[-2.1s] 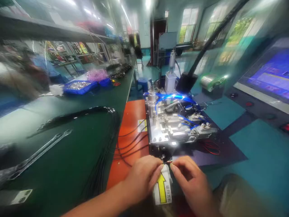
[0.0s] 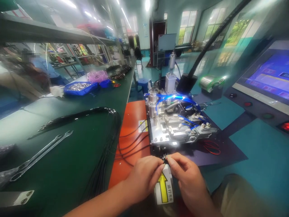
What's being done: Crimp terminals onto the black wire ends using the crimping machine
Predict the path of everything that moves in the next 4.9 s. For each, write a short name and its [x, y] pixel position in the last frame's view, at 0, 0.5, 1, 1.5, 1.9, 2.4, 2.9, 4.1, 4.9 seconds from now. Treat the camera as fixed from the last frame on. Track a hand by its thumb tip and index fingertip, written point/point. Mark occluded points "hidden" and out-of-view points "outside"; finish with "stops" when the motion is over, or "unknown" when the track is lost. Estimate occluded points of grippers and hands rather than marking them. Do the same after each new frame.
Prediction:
left hand: [162, 168]/[164, 172] [162, 169]/[165, 171] [162, 168]/[164, 170] [154, 161]/[162, 161] [153, 159]/[160, 161] [154, 160]/[160, 160] [153, 158]/[159, 160] [155, 161]/[158, 162] [155, 161]/[158, 162]
right hand: [167, 159]/[165, 164] [176, 154]/[173, 159] [171, 155]/[175, 165] [169, 152]/[168, 161] [167, 152]/[166, 160] [166, 152]/[166, 160] [166, 153]/[166, 160] [170, 158]/[167, 160] [168, 157]/[167, 162]

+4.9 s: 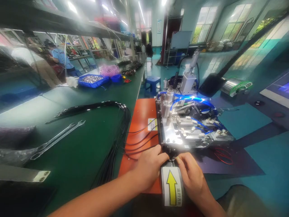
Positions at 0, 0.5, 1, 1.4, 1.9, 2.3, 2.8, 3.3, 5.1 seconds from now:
left hand: [164, 161]/[167, 162] [164, 161]/[168, 162] [163, 161]/[167, 162] [162, 164]/[166, 164] [157, 163]/[160, 168] [159, 161]/[160, 170] [157, 161]/[160, 169] [158, 163]/[160, 170] [116, 158]/[107, 158]
right hand: [178, 159]/[176, 164] [179, 159]/[175, 156] [178, 156]/[176, 160] [177, 155]/[176, 162] [178, 191]/[177, 199] [180, 156]/[177, 163] [178, 155]/[176, 163] [176, 154]/[176, 163] outside

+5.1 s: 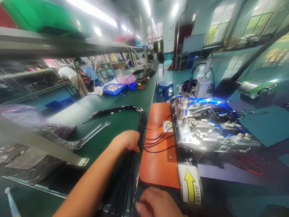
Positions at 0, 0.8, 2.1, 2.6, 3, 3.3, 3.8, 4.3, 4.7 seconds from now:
black cable: [135, 166] [151, 163] [154, 155] stops
left hand: [137, 153]/[131, 151] [158, 151]/[151, 153] [189, 166]/[191, 169] [190, 166]/[191, 170] [190, 164]/[190, 170] [190, 165]/[191, 170] [189, 166]/[190, 173] [188, 164]/[190, 167] [188, 166]/[190, 170]
right hand: [142, 208]/[141, 208] [172, 191]/[167, 180] [210, 173]/[205, 162] [208, 177]/[202, 161] [205, 178]/[201, 163] [203, 166]/[199, 167] [197, 163]/[194, 164] [200, 168]/[198, 167] [198, 167]/[196, 165]

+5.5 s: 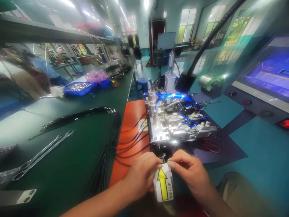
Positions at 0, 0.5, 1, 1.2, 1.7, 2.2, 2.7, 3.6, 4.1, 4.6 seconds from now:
left hand: [160, 165]/[162, 169] [160, 168]/[162, 173] [157, 169]/[161, 171] [156, 169]/[160, 171] [156, 163]/[163, 159] [154, 157]/[160, 158] [153, 157]/[160, 158] [153, 157]/[159, 158] [154, 158]/[159, 159] [156, 158]/[159, 159]
right hand: [168, 163]/[169, 167] [166, 160]/[166, 166] [174, 157]/[173, 163] [171, 158]/[171, 165] [169, 153]/[171, 162] [167, 151]/[167, 159] [167, 152]/[167, 159] [167, 151]/[166, 159] [166, 151]/[166, 159] [171, 161]/[165, 158]

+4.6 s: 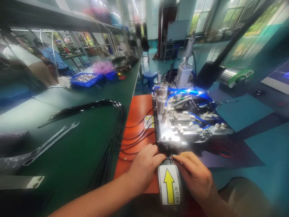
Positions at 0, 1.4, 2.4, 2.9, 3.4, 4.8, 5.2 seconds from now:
left hand: [162, 158]/[166, 160] [163, 161]/[166, 160] [163, 161]/[166, 160] [162, 161]/[166, 159] [160, 162]/[166, 161] [148, 146]/[150, 149] [134, 136]/[138, 134]
right hand: [179, 163]/[173, 159] [176, 158]/[175, 159] [175, 154]/[174, 157] [175, 153]/[173, 157] [174, 152]/[173, 158] [171, 205]/[172, 210] [174, 209]/[173, 210]

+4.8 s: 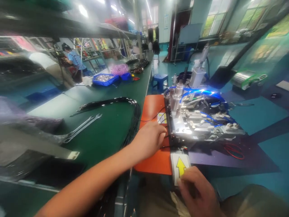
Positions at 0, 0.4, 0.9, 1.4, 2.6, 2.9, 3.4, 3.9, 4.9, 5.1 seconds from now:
black cable: hidden hidden hidden [125, 154] [150, 147] [147, 146] stops
left hand: [164, 133]/[165, 137] [155, 122]/[157, 123] [127, 110]/[125, 112] [131, 140]/[124, 142] [187, 154]/[189, 156] [185, 153]/[188, 155] [185, 152]/[187, 155] [184, 152]/[187, 151] [184, 153]/[184, 156] [183, 153]/[184, 157]
right hand: [182, 182]/[183, 185] [185, 186]/[184, 184] [177, 191]/[174, 189] [156, 200]/[150, 202] [202, 165]/[198, 153] [203, 163]/[202, 152] [201, 162]/[197, 149] [197, 157]/[193, 151] [197, 149]/[193, 152] [198, 146]/[195, 152]

